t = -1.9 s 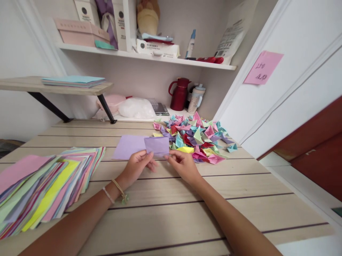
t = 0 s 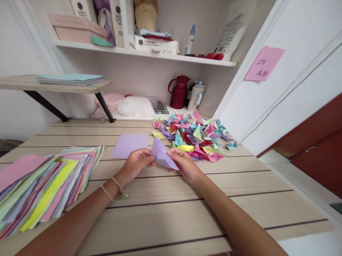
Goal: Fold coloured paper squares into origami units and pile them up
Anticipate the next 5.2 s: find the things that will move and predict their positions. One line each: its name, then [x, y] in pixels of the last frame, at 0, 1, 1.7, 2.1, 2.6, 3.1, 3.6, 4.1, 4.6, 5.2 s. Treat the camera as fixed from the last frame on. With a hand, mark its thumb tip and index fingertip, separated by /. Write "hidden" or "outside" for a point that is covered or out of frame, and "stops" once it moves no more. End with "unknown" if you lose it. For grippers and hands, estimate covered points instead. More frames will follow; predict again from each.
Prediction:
purple paper square: [162, 154] [157, 165] [162, 157] [155, 153] [158, 152] [160, 158] [162, 162] [160, 162] [161, 160] [157, 157]
left hand: [155, 158]/[154, 158] [153, 154]/[153, 154] [154, 156]/[155, 154] [155, 157]/[154, 156] [155, 155]/[156, 156] [155, 155]/[156, 158] [157, 157]/[157, 156] [157, 159]/[156, 150] [158, 162]/[157, 159] [159, 163]/[159, 157]
right hand: [168, 154]/[167, 157] [164, 165]/[164, 165] [172, 152]/[168, 149] [167, 156]/[163, 154] [163, 161]/[160, 163] [164, 160]/[161, 165] [168, 161]/[161, 158] [168, 163]/[157, 157] [166, 155]/[163, 156] [164, 160]/[159, 156]

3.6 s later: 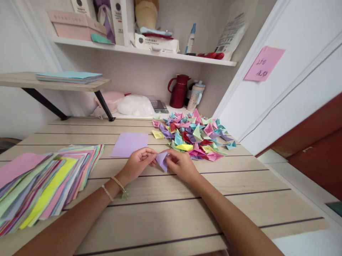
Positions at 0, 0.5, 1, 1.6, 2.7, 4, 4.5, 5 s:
purple paper square: [162, 161] [159, 161] [160, 159] [157, 155] [162, 157] [160, 163] [158, 160] [155, 156]
left hand: [156, 156]/[157, 155] [157, 158]/[155, 149] [158, 161]/[157, 158] [159, 162]/[158, 155] [158, 161]/[159, 154] [158, 160]/[160, 163] [154, 153]/[155, 153] [156, 156]/[153, 157]
right hand: [168, 160]/[160, 157] [167, 162]/[157, 156] [166, 154]/[163, 155] [164, 159]/[159, 155] [168, 158]/[163, 154] [164, 164]/[163, 164] [163, 161]/[161, 162] [161, 161]/[160, 159]

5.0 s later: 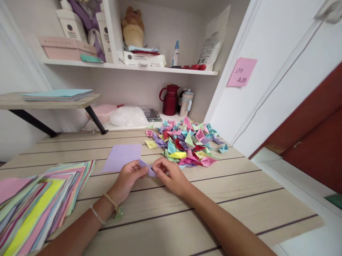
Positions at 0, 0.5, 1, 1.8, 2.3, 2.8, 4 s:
purple paper square: [148, 169] [162, 144] [184, 147] [181, 149] stops
purple paper square: [122, 157] [124, 157] [125, 157] [125, 157] [137, 152] [158, 150] [155, 158]
left hand: [149, 169]/[147, 170] [143, 168]/[140, 152] [140, 168]/[137, 159] [139, 165]/[139, 161] [138, 163]/[140, 161] [137, 161]/[129, 149] [149, 174]/[149, 161]
right hand: [154, 173]/[152, 171] [169, 156]/[166, 155] [183, 148]/[181, 141] [159, 172]/[153, 169] [157, 176]/[153, 155] [166, 156]/[165, 165] [156, 177]/[165, 144]

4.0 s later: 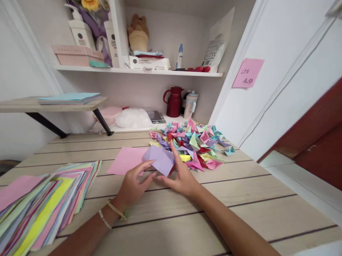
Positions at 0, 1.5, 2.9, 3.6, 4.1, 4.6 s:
purple paper square: [160, 159] [149, 157] [158, 166] [160, 168] [159, 174] [159, 182]
left hand: [154, 175]/[154, 162] [148, 164]/[149, 167] [150, 168]/[151, 168] [151, 169]/[152, 168] [153, 167]/[157, 168] [154, 170]/[155, 163]
right hand: [160, 178]/[170, 145] [161, 171]/[162, 166] [164, 164]/[169, 176] [164, 170]/[161, 164] [163, 173]/[162, 170] [166, 174]/[154, 171]

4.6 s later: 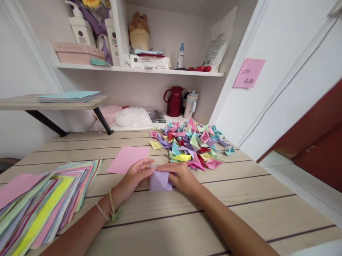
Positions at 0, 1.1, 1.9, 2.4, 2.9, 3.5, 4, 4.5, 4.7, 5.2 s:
purple paper square: [160, 181] [159, 169] [155, 169] [154, 166] [158, 169] stops
left hand: [154, 170]/[155, 162] [155, 174]/[151, 164] [153, 168]/[154, 170] [154, 170]/[154, 163] [155, 174]/[158, 163] [152, 170]/[155, 164] [151, 168]/[152, 163] [154, 173]/[153, 164] [153, 170]/[155, 168] [153, 169]/[155, 172]
right hand: [166, 173]/[155, 170] [166, 162]/[166, 162] [164, 165]/[162, 169] [160, 173]/[157, 166] [165, 171]/[163, 174] [162, 167]/[156, 160] [163, 165]/[162, 160] [159, 171]/[157, 163] [160, 169]/[156, 168] [162, 167]/[160, 173]

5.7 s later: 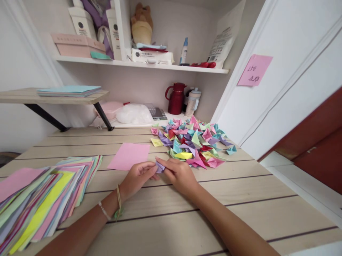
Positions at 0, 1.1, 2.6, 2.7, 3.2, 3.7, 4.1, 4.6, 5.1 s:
purple paper square: [160, 167] [158, 175] [153, 160] [160, 151] [185, 146] [188, 142] stops
pink paper square: [129, 155] [129, 155] [129, 155] [129, 155] [132, 153] [164, 147] [158, 151] [151, 153] [149, 155]
left hand: [157, 169]/[161, 169] [157, 171]/[159, 174] [154, 165]/[153, 157] [153, 169]/[150, 151] [140, 160]/[143, 156] [149, 165]/[134, 144] [147, 159]/[139, 147] [156, 170]/[155, 160] [152, 165]/[150, 159]
right hand: [166, 169]/[155, 160] [164, 174]/[162, 173] [163, 166]/[160, 161] [171, 158]/[168, 152] [182, 150]/[183, 140] [168, 159]/[168, 161] [166, 158]/[164, 156] [161, 170]/[160, 152] [164, 164]/[165, 168]

